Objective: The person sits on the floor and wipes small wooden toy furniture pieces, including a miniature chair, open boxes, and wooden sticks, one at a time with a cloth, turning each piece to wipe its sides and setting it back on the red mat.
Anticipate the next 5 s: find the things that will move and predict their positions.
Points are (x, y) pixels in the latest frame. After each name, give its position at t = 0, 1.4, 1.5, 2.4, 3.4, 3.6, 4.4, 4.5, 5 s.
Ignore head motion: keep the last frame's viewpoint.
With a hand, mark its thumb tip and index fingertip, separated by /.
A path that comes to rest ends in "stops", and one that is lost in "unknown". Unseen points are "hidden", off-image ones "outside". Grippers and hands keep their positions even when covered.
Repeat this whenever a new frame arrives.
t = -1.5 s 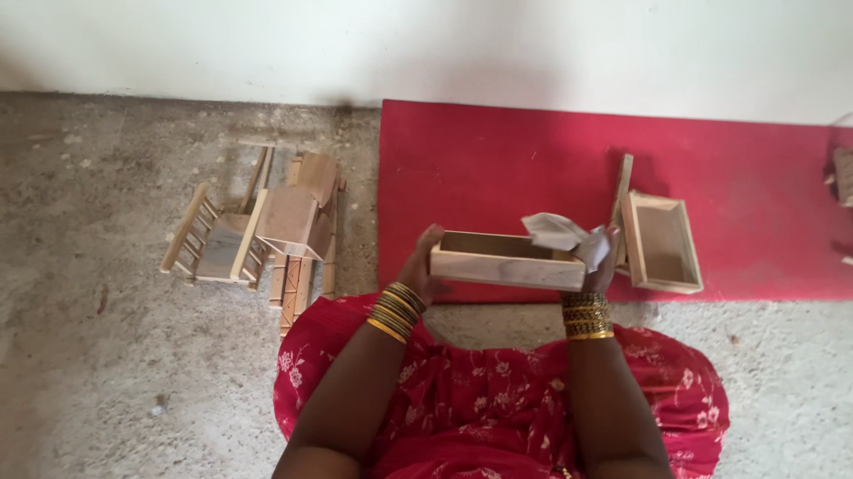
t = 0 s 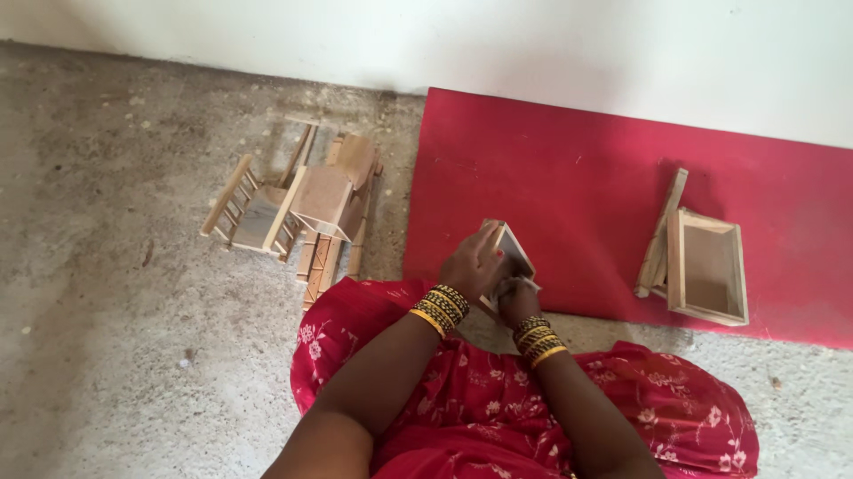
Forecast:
grey-white cloth: (517, 282) (522, 288) (519, 291) (763, 299) (570, 265) (574, 255) (543, 250) (525, 255) (542, 248)
open wooden box: (508, 266) (389, 209) (387, 208) (386, 215) stops
open wooden box: (708, 267) (708, 267) (708, 267) (692, 265) (526, 277) (535, 285) (517, 280) (517, 278) (513, 270)
left hand: (499, 252)/(492, 220) (409, 239)/(403, 242) (404, 238)/(399, 241) (549, 260)/(560, 251) (498, 287)/(483, 248) (505, 300)/(484, 275) (495, 303)/(473, 290) (496, 301)/(476, 289) (496, 294)/(472, 283)
right hand: (497, 282)/(501, 276) (545, 287)/(550, 280) (545, 287)/(557, 276) (764, 293)/(776, 292) (580, 260)/(572, 274) (603, 247)/(597, 255) (535, 246)/(537, 239) (517, 260)/(519, 246) (521, 253)/(515, 239)

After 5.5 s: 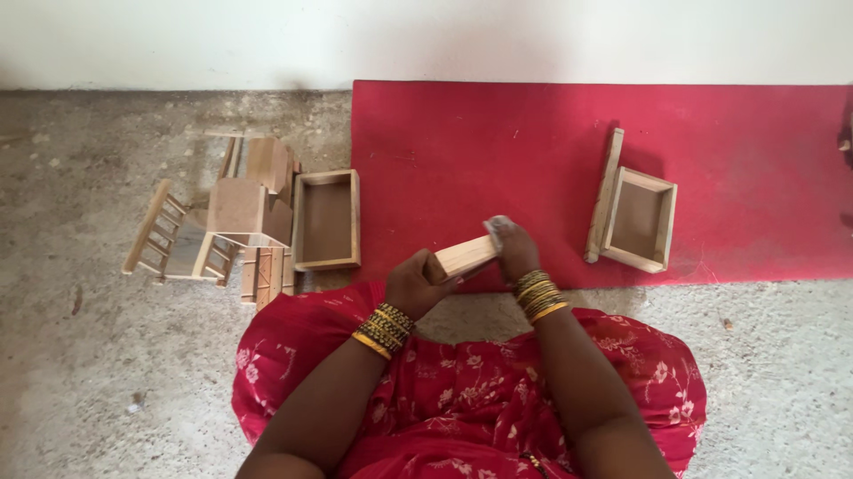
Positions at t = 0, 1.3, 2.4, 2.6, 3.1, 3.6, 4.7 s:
grey-white cloth: (497, 228) (517, 198) (611, 225) (580, 229) (492, 263) (448, 277) (526, 247)
open wooden box: (467, 257) (459, 249) (474, 238) (476, 243) (454, 269) (451, 262) (347, 198)
left hand: (456, 282)/(429, 276) (403, 238)/(428, 236) (396, 224)/(426, 228) (397, 226)/(423, 225) (456, 268)/(451, 272) (440, 249)/(423, 212) (345, 219)/(302, 242)
right hand: (491, 238)/(486, 215) (477, 219)/(491, 192) (615, 204)/(595, 195) (582, 205)/(573, 204) (505, 238)/(500, 243) (448, 272)/(440, 269) (556, 235)/(559, 230)

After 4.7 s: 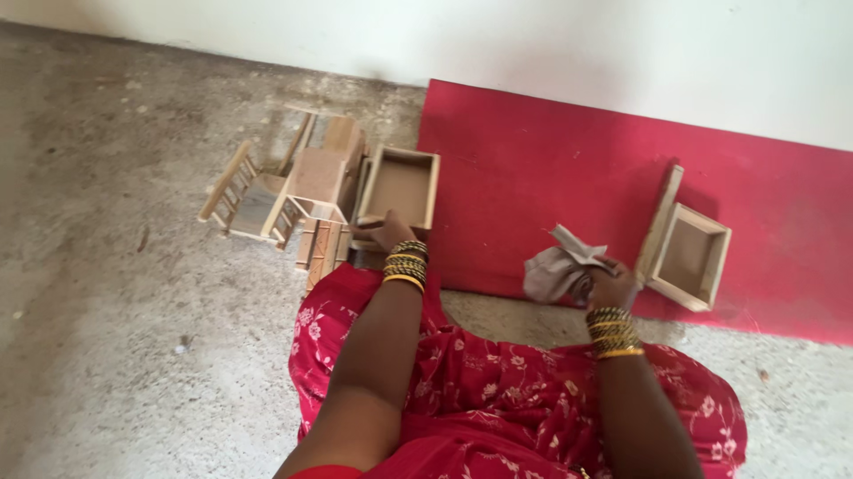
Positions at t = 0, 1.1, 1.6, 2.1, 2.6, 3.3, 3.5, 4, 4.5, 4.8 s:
grey-white cloth: (560, 267) (643, 267) (583, 263) (574, 258) (465, 242) (498, 255) (504, 254) (523, 268) (514, 264) (474, 236)
grooved wooden stick: (658, 225) (669, 212) (533, 190) (485, 245) (495, 246) (486, 250) (486, 241) (495, 247) (489, 251) (517, 244)
left hand: (392, 209)/(346, 224) (416, 216)/(389, 198) (424, 194)/(414, 193) (412, 197)/(423, 187) (421, 204)/(426, 185) (446, 218)/(456, 198) (447, 206)/(454, 210) (459, 212)/(465, 217) (456, 211)/(470, 204) (467, 211)/(478, 202)
right hand: (593, 260)/(597, 256) (627, 270)/(644, 253) (571, 276)/(572, 266) (589, 245)/(575, 243) (483, 228)/(466, 233) (497, 251)/(485, 252) (499, 249)/(500, 243) (525, 246)/(510, 251) (523, 250)/(505, 249) (495, 221)/(477, 231)

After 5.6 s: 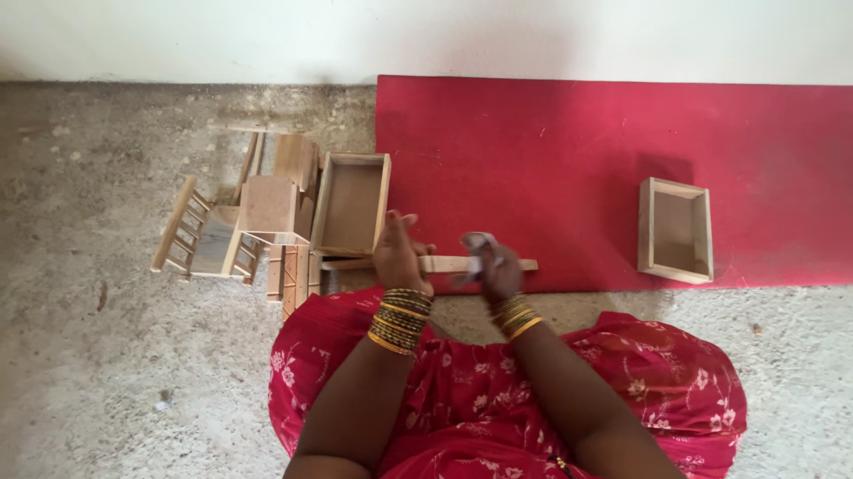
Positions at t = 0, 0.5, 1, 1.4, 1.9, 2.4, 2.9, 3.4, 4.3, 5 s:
grey-white cloth: (477, 255) (472, 257) (448, 216) (397, 213) (639, 241) (622, 232) (550, 238) (561, 246) (472, 273) (491, 267)
open wooden box: (676, 230) (676, 230) (676, 230) (676, 230) (679, 230) (592, 209) (487, 288) (489, 283) (510, 263) (502, 231)
grooved wooden stick: (467, 265) (470, 270) (399, 170) (332, 182) (321, 204) stops
left hand: (397, 211)/(414, 214) (397, 198)/(424, 199) (341, 212)/(348, 206) (329, 209)/(339, 208) (375, 205)/(376, 200) (415, 207)/(415, 204) (448, 215)/(445, 247) (465, 295)/(447, 295) (455, 242)/(450, 240) (441, 221)/(470, 227)
right hand: (487, 243)/(472, 244) (467, 257)/(468, 234) (437, 224)/(434, 225) (398, 220)/(392, 200) (629, 246)/(646, 237) (613, 225)/(616, 243) (546, 241)/(538, 236) (574, 228)/(572, 224) (474, 275)/(468, 257) (484, 273)/(487, 254)

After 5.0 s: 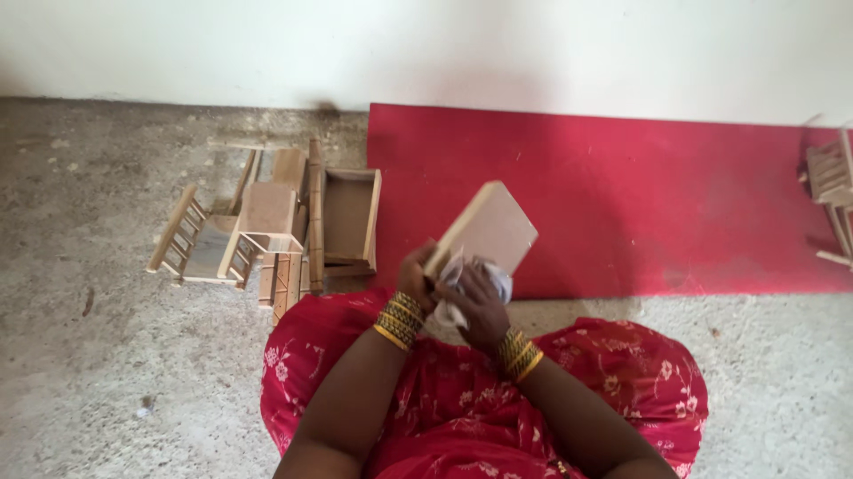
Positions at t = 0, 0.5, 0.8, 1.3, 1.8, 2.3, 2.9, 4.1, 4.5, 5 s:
grey-white cloth: (473, 282) (486, 287) (562, 186) (582, 239) (481, 266) (461, 292) (469, 287) (514, 274) (495, 292) (473, 314)
open wooden box: (484, 239) (486, 228) (491, 251) (502, 269) (461, 265) (468, 267) (469, 274) (485, 212) (541, 198) (553, 201)
left hand: (426, 238)/(453, 244) (437, 235)/(466, 234) (447, 243)/(465, 247) (444, 251)/(451, 243) (452, 263)/(444, 232) (449, 255)/(441, 236) (449, 257)/(440, 238) (453, 216)/(431, 224) (528, 215)/(501, 228) (428, 228)/(394, 190)
right hand: (467, 287)/(469, 270) (469, 288)/(469, 261) (548, 186)/(552, 187) (612, 219)/(593, 224) (484, 264)/(477, 259) (459, 301)/(463, 294) (462, 300)/(467, 281) (516, 287)/(517, 281) (465, 327)/(464, 324) (483, 324)/(478, 314)

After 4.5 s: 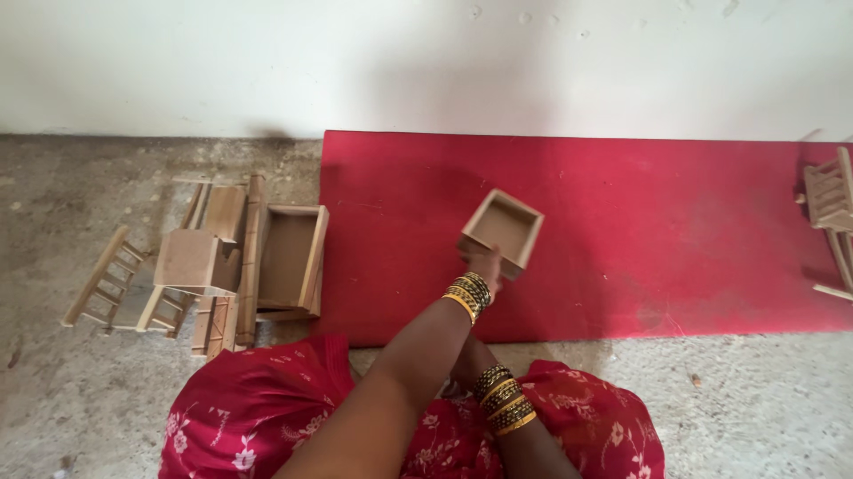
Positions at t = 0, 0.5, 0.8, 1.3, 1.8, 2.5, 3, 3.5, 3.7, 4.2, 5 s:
grey-white cloth: (470, 322) (449, 344) (460, 334) (468, 328) (462, 270) (534, 212) (530, 224) (441, 275) (431, 318) (475, 272) (549, 265)
grooved wooden stick: (251, 261) (251, 261) (255, 239) (292, 219) (461, 273) (471, 291) (468, 295) (421, 289) (389, 287) (459, 250) (516, 253)
left hand: (502, 241)/(478, 252) (398, 255)/(360, 217) (300, 269)/(261, 250) (325, 244)/(316, 250) (449, 334)/(444, 309) (464, 359)/(451, 315) (467, 354)/(471, 335) (401, 272)/(396, 245) (407, 263)/(408, 249) (370, 262)/(344, 236) (341, 274)/(331, 274)
right hand: (436, 360)/(437, 356) (458, 355)/(454, 343) (469, 346)/(467, 336) (473, 331)/(476, 325) (466, 267)/(473, 250) (520, 202)/(519, 200) (517, 227)/(511, 225) (438, 288)/(440, 270) (423, 325)/(424, 300) (464, 275)/(481, 257) (548, 268)/(568, 253)

